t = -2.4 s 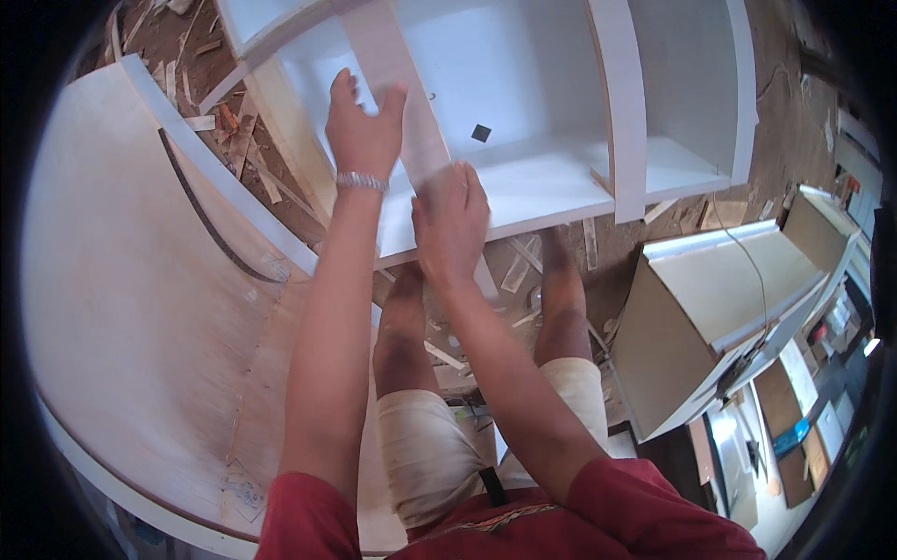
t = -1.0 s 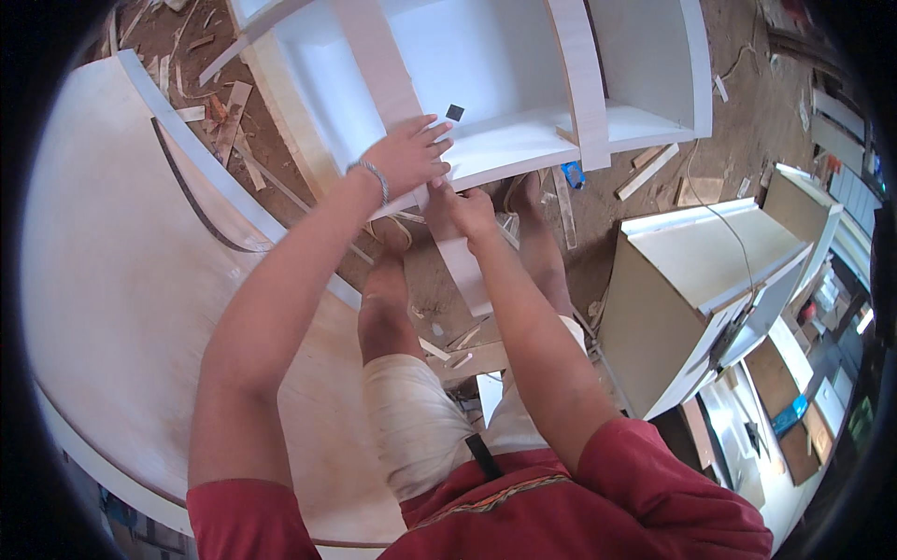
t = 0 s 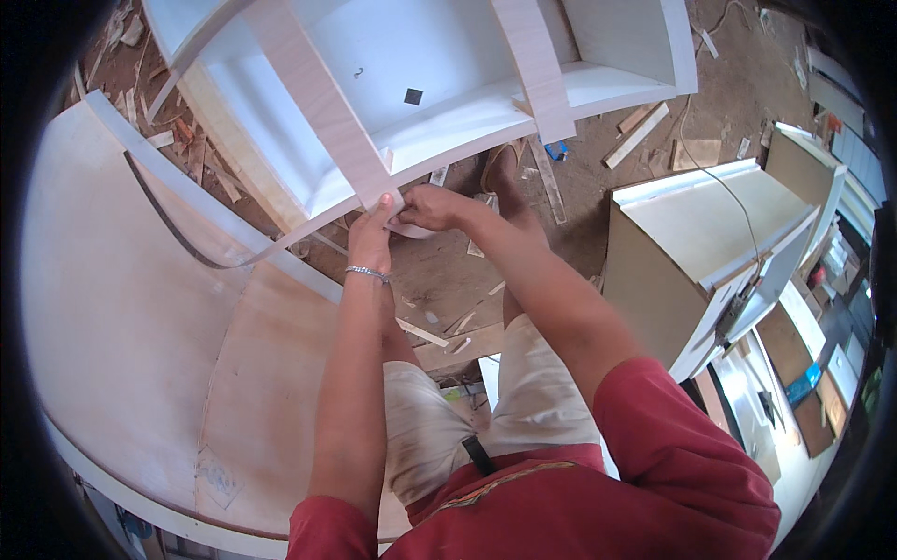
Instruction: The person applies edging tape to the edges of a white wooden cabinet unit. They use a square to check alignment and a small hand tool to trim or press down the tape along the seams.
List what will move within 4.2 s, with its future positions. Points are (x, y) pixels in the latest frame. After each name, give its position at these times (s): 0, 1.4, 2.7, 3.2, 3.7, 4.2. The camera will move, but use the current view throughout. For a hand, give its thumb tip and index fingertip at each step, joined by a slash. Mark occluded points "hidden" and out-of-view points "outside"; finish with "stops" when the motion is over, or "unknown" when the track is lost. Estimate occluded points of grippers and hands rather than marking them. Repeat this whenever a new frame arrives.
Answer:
metal try square with red and black stock: hidden (774, 329) (769, 309) (812, 304) (769, 213) (718, 117)
small flat cutting blade: hidden (742, 310) (743, 316) (709, 258) (559, 147) (571, 144)
long pale wood-grain edging strip: (317, 95) (360, 112) stops
pale edging strip offcut: (409, 227) hidden (481, 200) stops
left hand: (385, 193)/(396, 197) (463, 260)/(451, 262) (725, 301)/(725, 298) (686, 258)/(677, 240) (542, 147)/(527, 146) (553, 141)/(543, 143)
right hand: (394, 224)/(397, 220) (639, 301)/(631, 301) (736, 320)/(738, 316) (777, 302)/(776, 299) (748, 242)/(743, 232) (737, 171)/(731, 158)

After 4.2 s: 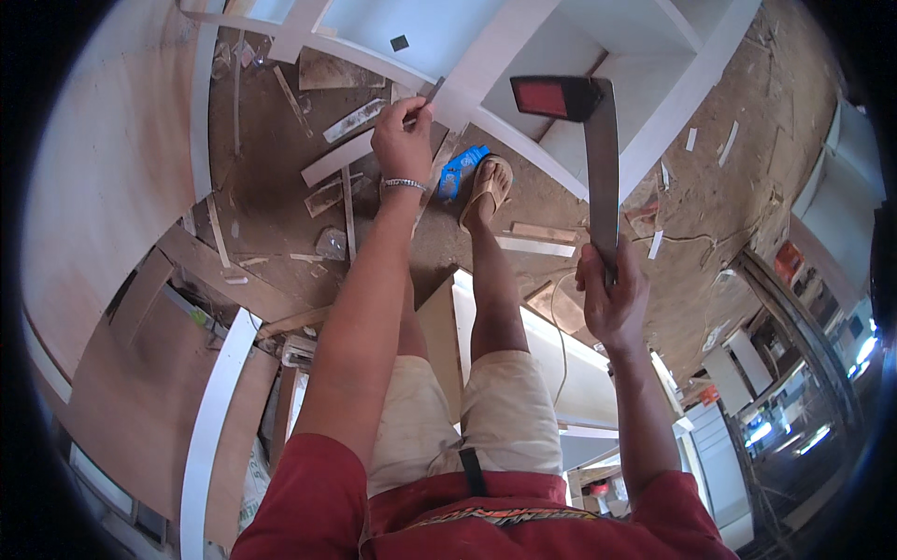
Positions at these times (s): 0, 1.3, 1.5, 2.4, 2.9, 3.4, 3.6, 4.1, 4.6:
metal try square with red and black stock: (603, 161) (493, 123) (543, 120) (559, 157) (536, 159) (523, 157) (536, 162) (618, 120) (633, 128)
small flat cutting blade: (433, 92) (425, 104) (417, 82) (471, 125) (462, 129) (462, 134) (467, 124) (528, 147) (578, 170)
left hand: (430, 107)/(421, 102) (430, 105)/(424, 102) (422, 86)/(415, 84) (469, 134)/(468, 126) (467, 131)/(464, 125) (467, 130)/(462, 130) (466, 130)/(461, 129) (534, 155)/(531, 149) (427, 126)/(425, 117)
right hand: (588, 252)/(590, 235) (543, 190)/(536, 166) (573, 196)/(571, 176) (584, 223)/(584, 202) (577, 221)/(573, 201) (573, 217)/(567, 198) (576, 223)/(570, 204) (585, 183)/(578, 196) (592, 151)/(588, 161)

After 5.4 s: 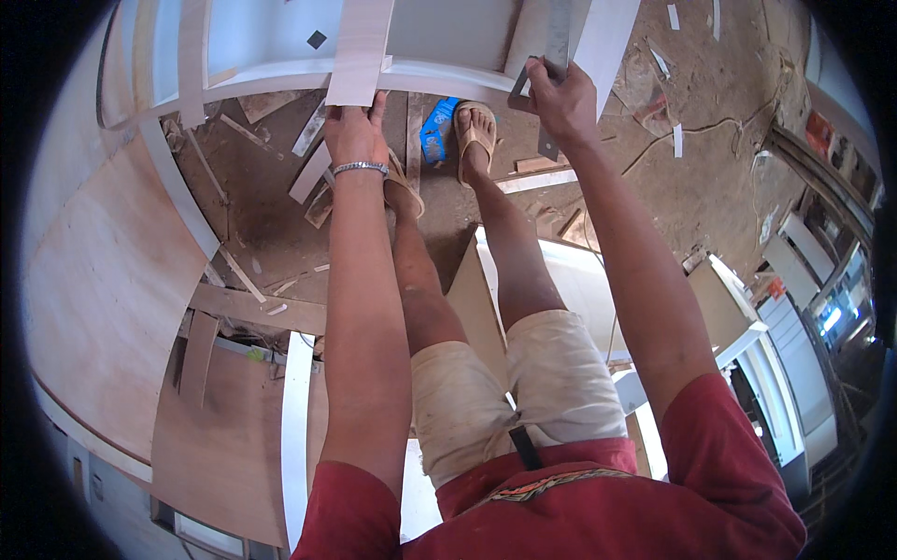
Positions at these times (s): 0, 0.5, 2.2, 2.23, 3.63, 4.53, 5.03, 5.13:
metal try square with red and black stock: (559, 35) (556, 26) (412, 61) (411, 73) (482, 71) (224, 86) (299, 91) (309, 78)
small flat cutting blade: (521, 84) (521, 86) (348, 84) (347, 85) hidden hidden (201, 94) (208, 90)
left hand: (352, 86)/(343, 80) (388, 150)/(377, 158) (349, 89)/(356, 80) (349, 91)/(356, 80) (362, 67)/(365, 73) (222, 199)/(211, 189) (200, 109)/(198, 108) (208, 104)/(205, 104)
right hand: (530, 62)/(535, 69) (529, 66)/(537, 76) (468, 128)/(479, 120) (469, 128)/(480, 119) (530, 142)/(540, 139) (212, 177)/(238, 175) (278, 178)/(302, 192) (291, 165)/(317, 177)

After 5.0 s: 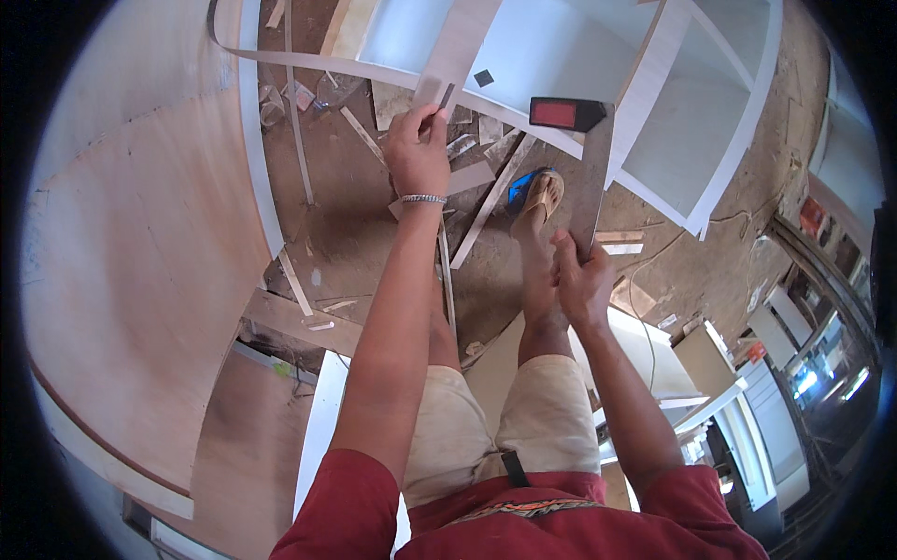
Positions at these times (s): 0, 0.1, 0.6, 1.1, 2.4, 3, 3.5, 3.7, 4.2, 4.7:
metal try square with red and black stock: (594, 171) (597, 162) (523, 135) (516, 128) (514, 97) (479, 107) (511, 86) (528, 78) (582, 75) (574, 87)
small flat cutting blade: (446, 97) (453, 96) (453, 100) (454, 103) (414, 84) (416, 89) (397, 71) (449, 85) (551, 125) (548, 126)
long pale wood-grain edging strip: (460, 42) (460, 42) (460, 42) (460, 42) (460, 42) (460, 42) (460, 42) (460, 42) (447, 68) (444, 72)
left hand: (441, 112)/(432, 108) (449, 112)/(441, 108) (455, 112)/(447, 107) (456, 112)/(453, 106) (413, 98)/(407, 96) (415, 99)/(410, 90) (413, 94)/(404, 90) (499, 162)/(489, 148) (413, 112)/(415, 107) (428, 103)/(435, 100)
right hand: (559, 232)/(556, 246) (568, 225)/(567, 237) (564, 198)/(567, 190) (569, 183)/(569, 178) (549, 164)/(551, 161) (530, 154)/(535, 148) (526, 153)/(535, 153) (504, 152)/(515, 163) (556, 119)/(560, 124) (553, 123)/(558, 128)

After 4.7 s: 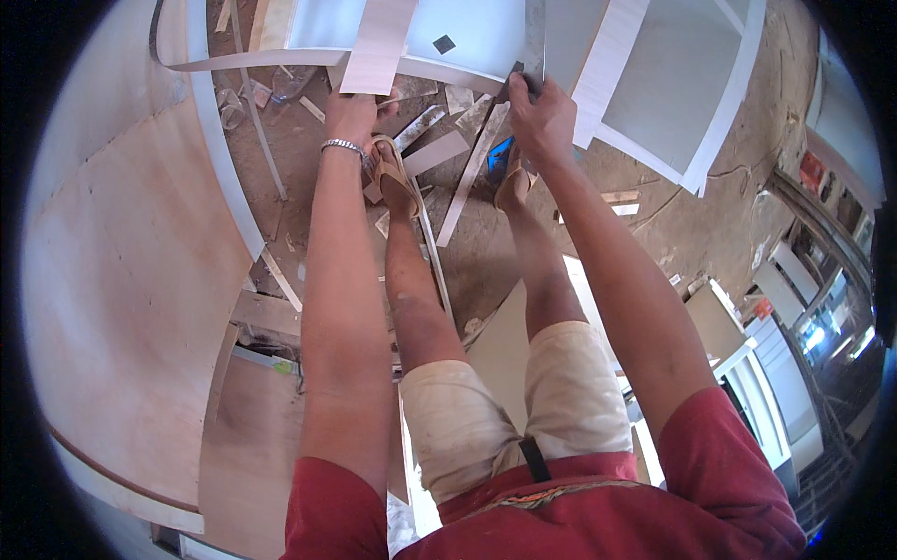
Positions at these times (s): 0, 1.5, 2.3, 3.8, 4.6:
metal try square with red and black stock: (534, 35) (551, 31) (552, 28) (489, 67) (468, 54)
long pale wood-grain edging strip: (383, 39) outside outside outside outside
left hand: (374, 75)/(382, 72) (404, 65)/(399, 63) (405, 63)/(398, 60) (365, 58)/(363, 71) (371, 72)/(378, 66)
right hand: (514, 77)/(522, 83) (524, 72)/(533, 84) (526, 69)/(535, 81) (517, 134)/(526, 133) (516, 118)/(527, 115)

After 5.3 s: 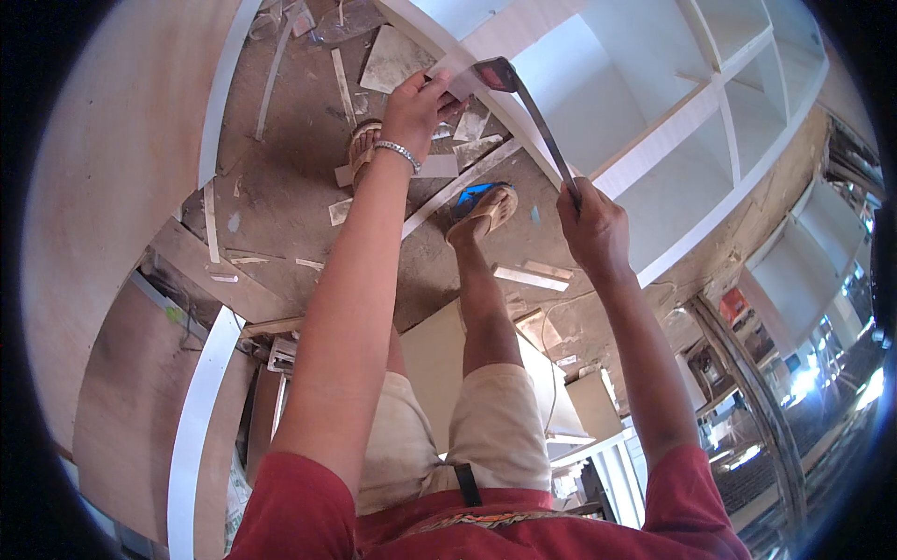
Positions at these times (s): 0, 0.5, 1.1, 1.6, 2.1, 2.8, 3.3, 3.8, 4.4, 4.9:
metal try square with red and black stock: (538, 123) (486, 80) (698, 65) (728, 77) (736, 106) (776, 114) (735, 11) outside outside (759, 56)
small flat cutting blade: hidden hidden (601, 76) (699, 167) (708, 192) outside outside outside outside outside
long pale wood-grain edging strip: (521, 28) outside stops
left hand: (451, 68)/(456, 68) (400, 115)/(408, 114) (502, 130)/(503, 54) (711, 134)/(689, 124) (701, 222)/(686, 193) outside outside outside outside outside
right hand: (565, 192)/(572, 190) (533, 153)/(543, 159) (629, 75)/(596, 102) (717, 176)/(685, 189) (729, 239)/(709, 210) (742, 136)/(726, 136) (743, 60)/(738, 63) (715, 27)/(715, 33) (720, 24)/(717, 30) (749, 92)/(744, 101)

